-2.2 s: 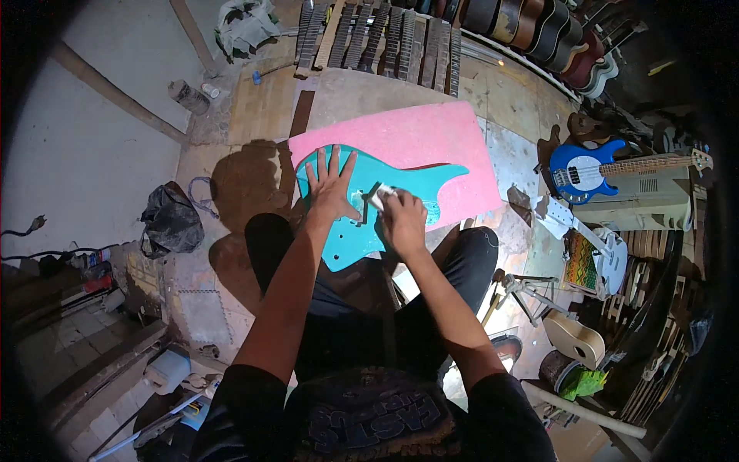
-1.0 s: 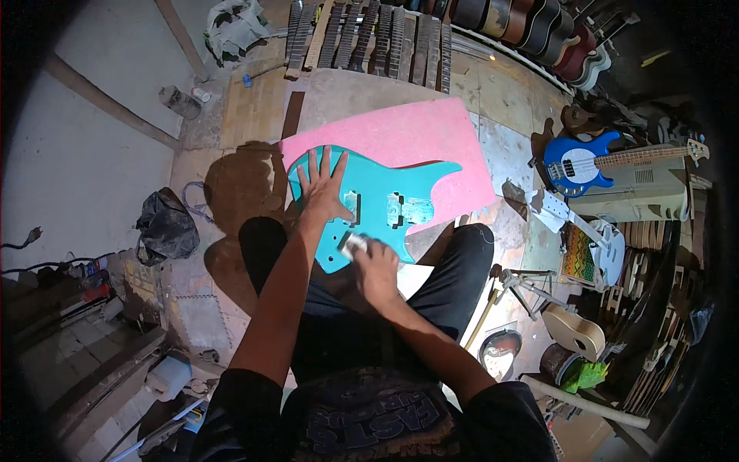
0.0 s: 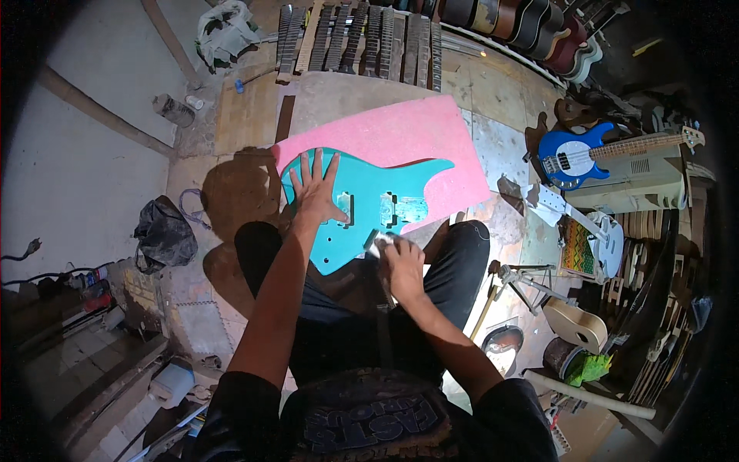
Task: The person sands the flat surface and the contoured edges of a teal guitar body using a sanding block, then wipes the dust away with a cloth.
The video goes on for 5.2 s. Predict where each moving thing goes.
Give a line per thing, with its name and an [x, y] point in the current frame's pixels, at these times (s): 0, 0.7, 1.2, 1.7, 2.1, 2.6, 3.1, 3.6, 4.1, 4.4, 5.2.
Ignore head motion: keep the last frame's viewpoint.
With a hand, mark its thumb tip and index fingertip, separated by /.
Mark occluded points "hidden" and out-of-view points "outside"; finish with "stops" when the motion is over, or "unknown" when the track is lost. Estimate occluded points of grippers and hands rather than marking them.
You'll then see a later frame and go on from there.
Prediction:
white sanding block: [380, 244] [392, 233] [387, 246] [361, 250] [351, 259] [349, 259] [355, 243] [361, 229] [366, 219] [332, 261] [371, 220]
right hand: [387, 258]/[383, 239] [397, 245]/[397, 233] [393, 256]/[392, 241] [373, 262]/[363, 246] [363, 271]/[355, 254] [361, 275]/[353, 257] [364, 263]/[358, 242] [363, 253]/[359, 233] [367, 244]/[365, 222] [344, 275]/[337, 257] [370, 247]/[369, 223]

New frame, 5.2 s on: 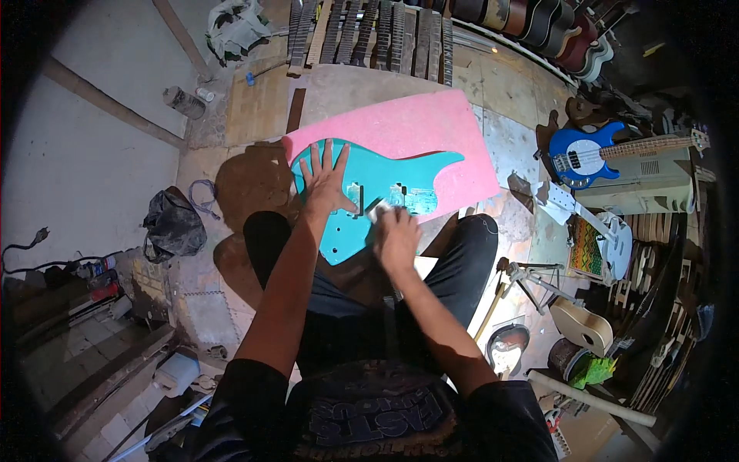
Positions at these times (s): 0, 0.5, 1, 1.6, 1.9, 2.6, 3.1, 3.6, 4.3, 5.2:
teal guitar body: [365, 196] [365, 196] [365, 196] [365, 196] [365, 196] [365, 196] [365, 196] [365, 196] [367, 186] [378, 179]
white sanding block: [380, 211] [372, 211] [366, 219] [364, 235] [389, 171] [371, 214] [428, 204] [425, 202] [425, 195] [394, 203]
right hand: [379, 238]/[378, 214] [377, 232]/[374, 211] [376, 235]/[369, 217] [374, 247]/[367, 225] [388, 191]/[388, 166] [379, 231]/[373, 213] [419, 217]/[435, 203] [416, 216]/[431, 202] [420, 202]/[427, 192] [394, 224]/[390, 201]

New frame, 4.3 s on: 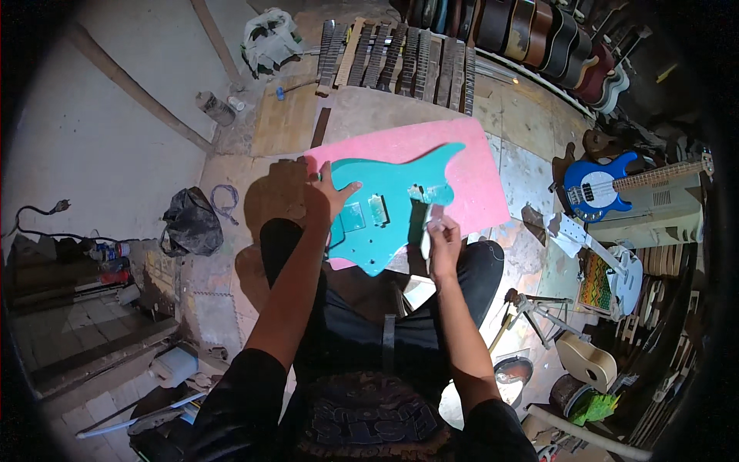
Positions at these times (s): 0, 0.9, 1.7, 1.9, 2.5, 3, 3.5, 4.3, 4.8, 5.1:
white sanding block: [436, 218] [405, 224] [385, 247] [409, 225] [382, 265] [383, 264] [395, 253] [380, 270] [394, 251] [424, 217]
left hand: [359, 187]/[324, 165] [386, 217]/[347, 172] [386, 217]/[348, 172] [387, 217]/[350, 170] [383, 223]/[348, 171] stops
right hand: [431, 224]/[439, 216] [404, 244]/[402, 221] [390, 266]/[384, 246] [402, 249]/[401, 230] [390, 279]/[385, 256] [393, 279]/[389, 255] [399, 272]/[398, 251] [389, 281]/[386, 266] [403, 264]/[398, 247] [425, 233]/[426, 212]

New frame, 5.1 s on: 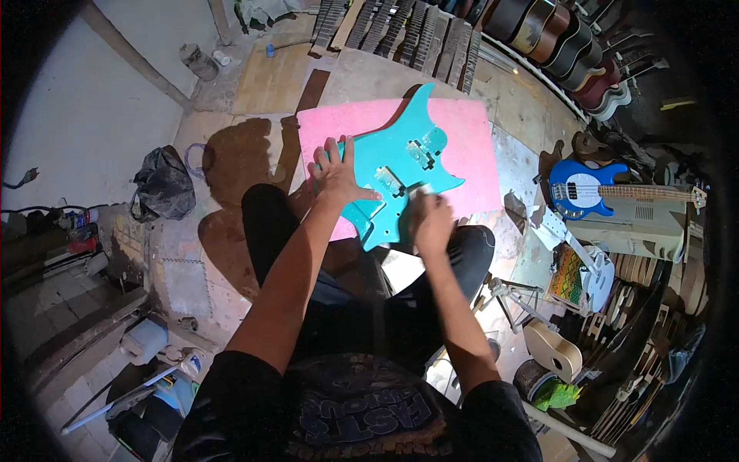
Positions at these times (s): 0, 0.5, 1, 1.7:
white sanding block: [418, 194] [416, 191] [401, 204] [451, 179]
right hand: [417, 211]/[421, 189] [418, 211]/[426, 187] [403, 220]/[409, 195] [437, 197]/[447, 176]

